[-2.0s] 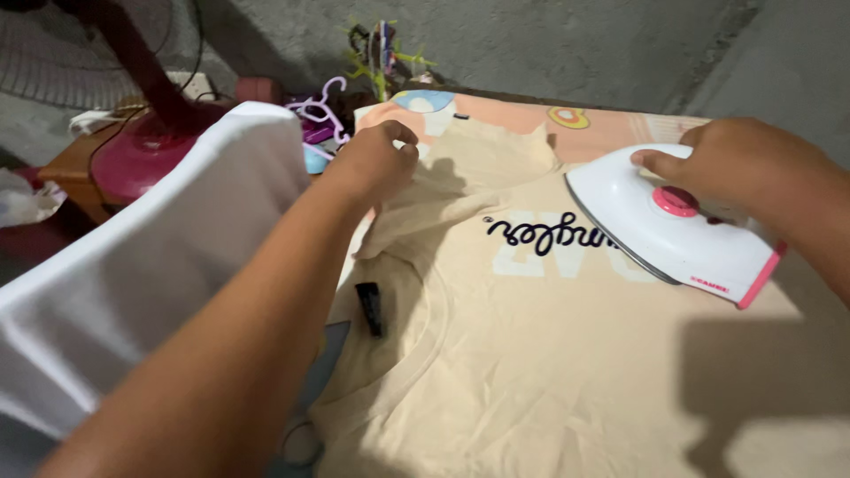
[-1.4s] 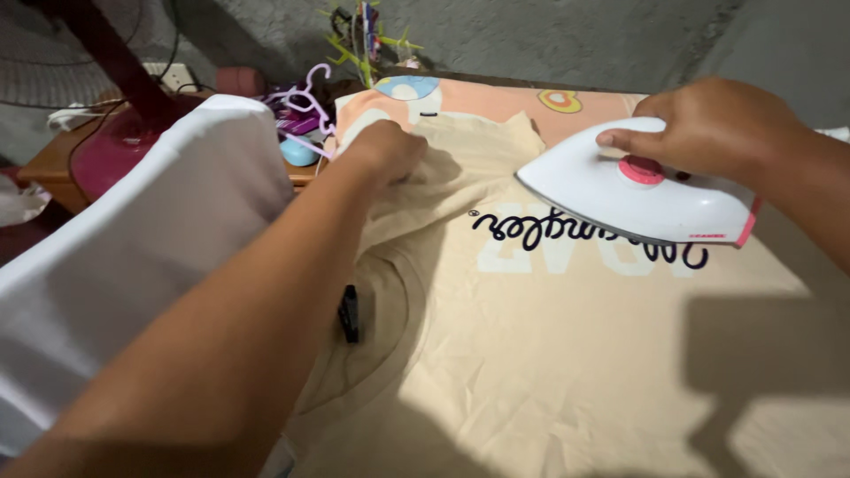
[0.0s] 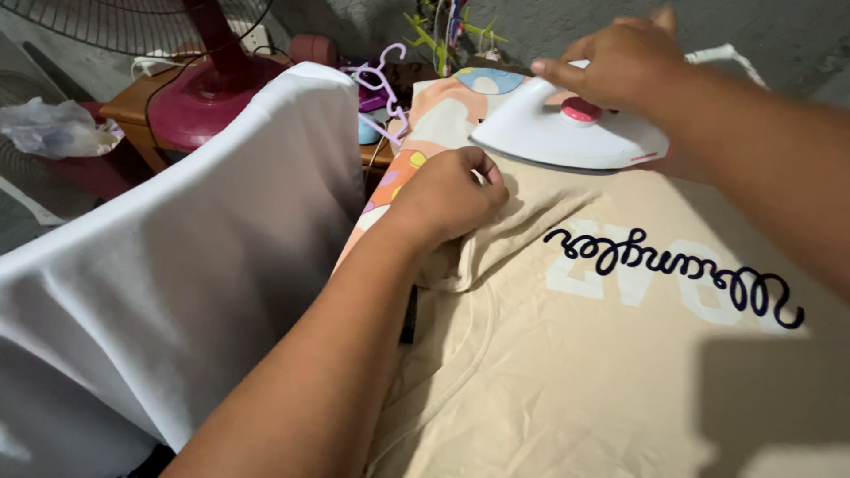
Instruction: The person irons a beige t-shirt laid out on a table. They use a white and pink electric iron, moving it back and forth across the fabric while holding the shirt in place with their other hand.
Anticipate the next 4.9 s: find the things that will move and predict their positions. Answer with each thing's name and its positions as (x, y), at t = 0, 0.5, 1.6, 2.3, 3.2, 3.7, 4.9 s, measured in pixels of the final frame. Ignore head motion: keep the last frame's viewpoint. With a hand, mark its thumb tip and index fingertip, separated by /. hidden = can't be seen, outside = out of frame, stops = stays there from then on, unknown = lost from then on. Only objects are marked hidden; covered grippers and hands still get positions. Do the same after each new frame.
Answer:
white and pink electric iron: (571, 130) (539, 132) (534, 131) (541, 124) (535, 125) (583, 128) (538, 131)
left hand: (497, 189)/(490, 192) (430, 111)/(422, 110) (421, 115)/(413, 87) (437, 132)/(436, 113) (457, 147)/(464, 141) stops
right hand: (545, 78)/(569, 74) (542, 51)/(553, 66) (523, 69)/(528, 75) (526, 61)/(533, 72) (514, 52)/(529, 83) (573, 64)/(585, 86) (529, 52)/(544, 66)

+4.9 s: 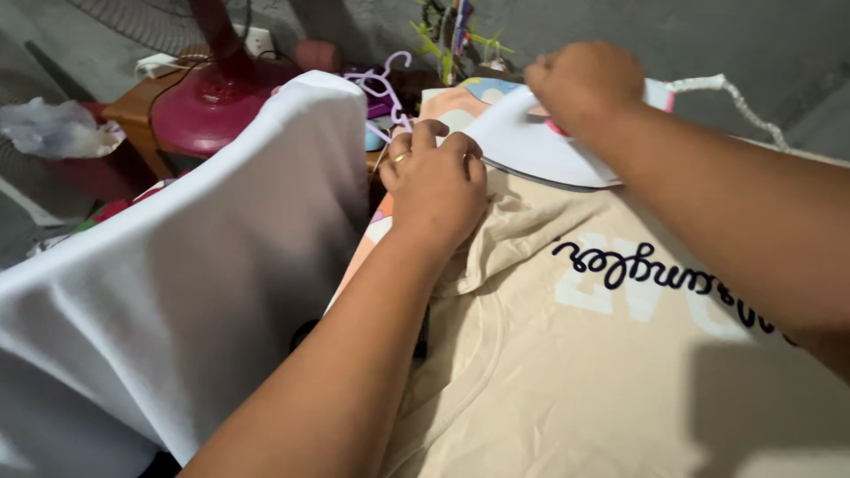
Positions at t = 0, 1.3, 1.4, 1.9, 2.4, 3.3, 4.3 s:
white and pink electric iron: (547, 143) (592, 133) (595, 136) (591, 138) (571, 150) (585, 143) (772, 220)
left hand: (474, 162)/(475, 157) (475, 166)/(473, 159) (478, 168)/(476, 162) (476, 169)/(473, 163) (478, 165)/(469, 143) (486, 169)/(484, 166) (505, 170)/(513, 146)
right hand: (540, 67)/(553, 80) (582, 68)/(587, 83) (583, 68)/(587, 82) (582, 82)/(593, 95) (564, 91)/(574, 98) (571, 71)/(586, 95) (795, 147)/(805, 165)

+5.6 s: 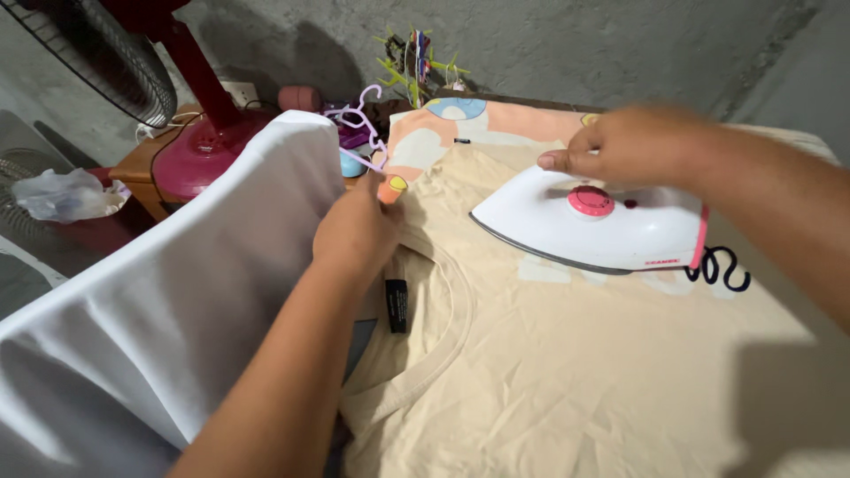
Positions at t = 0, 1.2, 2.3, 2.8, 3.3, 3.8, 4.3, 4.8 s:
white and pink electric iron: (591, 223) (495, 233) (551, 239) (543, 239) (508, 236) (497, 231) (513, 221) (522, 223)
left hand: (394, 206)/(382, 182) (392, 228)/(374, 192) (400, 240)/(376, 176) (404, 239)/(405, 205) (388, 228)/(365, 196) (391, 235)/(369, 199) (392, 234)/(369, 193) (393, 236)/(369, 191)
right hand: (543, 161)/(590, 186) (437, 165)/(492, 187) (512, 161)/(566, 193) (504, 162)/(556, 198) (461, 168)/(511, 189) (452, 170)/(495, 188) (470, 158)/(512, 176) (484, 146)/(533, 174)

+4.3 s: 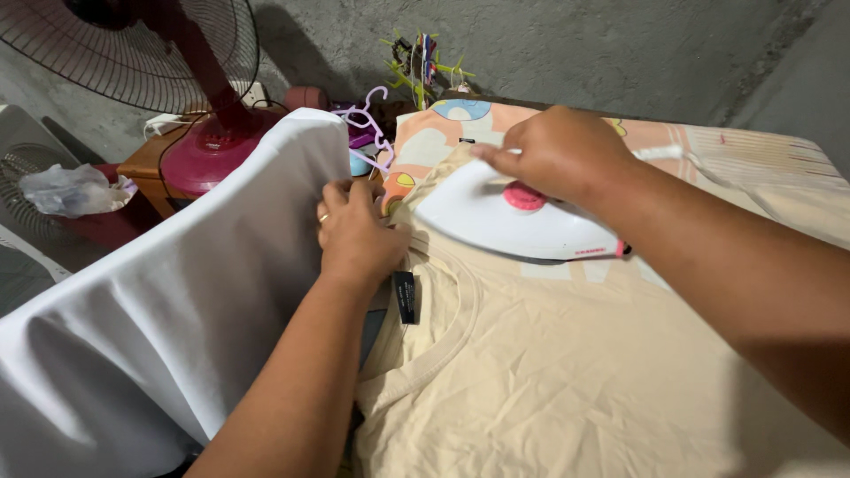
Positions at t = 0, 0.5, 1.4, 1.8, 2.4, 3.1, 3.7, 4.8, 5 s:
white and pink electric iron: (518, 216) (527, 219) (574, 225) (641, 242) (527, 213) (756, 225) (563, 244) (534, 259) (564, 283)
left hand: (399, 231)/(377, 191) (401, 233)/(377, 190) (409, 237)/(415, 203) (406, 237)/(413, 201) (403, 235)/(401, 193) (403, 239)/(415, 207) (408, 229)/(412, 208) (401, 219)/(375, 201) (401, 219)/(377, 208)
right hand: (477, 155)/(517, 173) (490, 144)/(537, 171) (537, 162)/(572, 182) (607, 180)/(630, 204) (488, 146)/(527, 169) (737, 159)/(757, 171) (521, 178)/(563, 205) (497, 173)/(545, 207) (527, 193)/(581, 240)

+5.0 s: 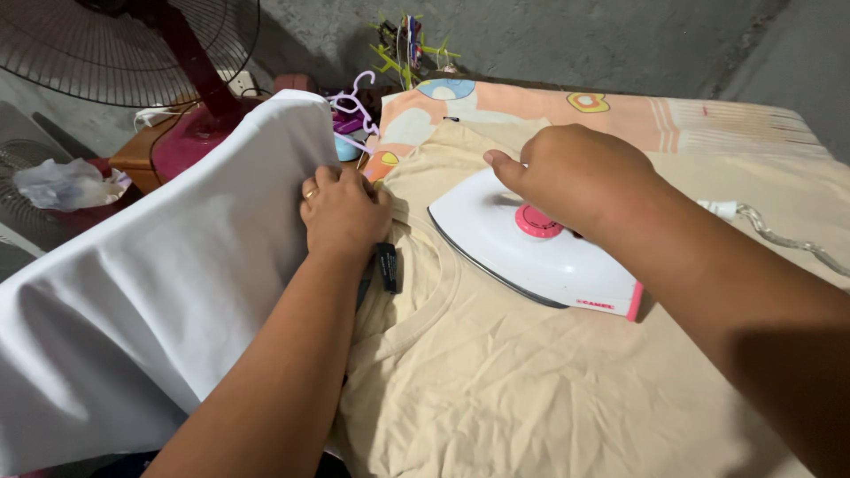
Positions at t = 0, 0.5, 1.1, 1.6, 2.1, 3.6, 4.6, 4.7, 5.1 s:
white and pink electric iron: (534, 244) (506, 190) (668, 226) (738, 248) (690, 178) (770, 219) (687, 174) (673, 171) (650, 171)
left hand: (383, 195)/(360, 186) (381, 198)/(360, 180) (399, 193)/(397, 176) (521, 223)/(513, 181) (516, 220)/(510, 183) (520, 226)/(511, 187) (451, 110)/(440, 103) (454, 109)/(439, 115) (469, 126)/(444, 142)
right hand: (495, 158)/(550, 203) (469, 116)/(514, 148) (639, 162)/(675, 197) (718, 173)/(740, 193) (676, 106)/(695, 131) (785, 139)/(797, 173) (691, 104)/(697, 120) (678, 101)/(688, 122) (653, 100)/(664, 121)

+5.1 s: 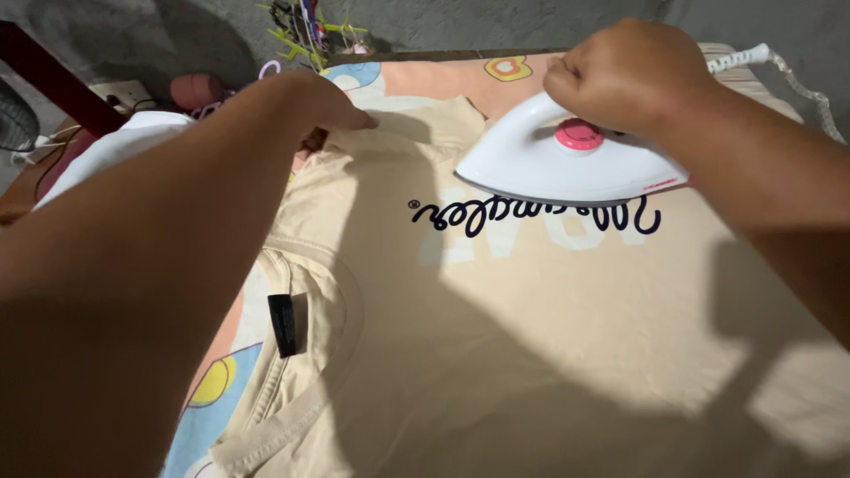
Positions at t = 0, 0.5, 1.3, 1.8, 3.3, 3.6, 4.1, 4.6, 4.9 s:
white and pink electric iron: (571, 157) (529, 166) (379, 209) (411, 243) (365, 215) (353, 200) (355, 197) (444, 280) (393, 251)
beige Wrangler t-shirt: (518, 316) (509, 315) (496, 328) stops
left hand: (370, 125)/(349, 146) (351, 80)/(361, 35) (250, 207)/(232, 175) (212, 199)/(195, 171) (250, 208)/(242, 200) (263, 217)/(246, 211) (251, 209)/(243, 207) (254, 214)/(242, 205) (267, 213)/(255, 194)
right hand: (560, 74)/(579, 95) (510, 70)/(535, 100) (325, 116)/(367, 135) (365, 158)/(404, 181) (312, 110)/(359, 142) (300, 92)/(345, 120) (304, 88)/(348, 111) (392, 166)/(440, 218) (344, 143)/(395, 186)

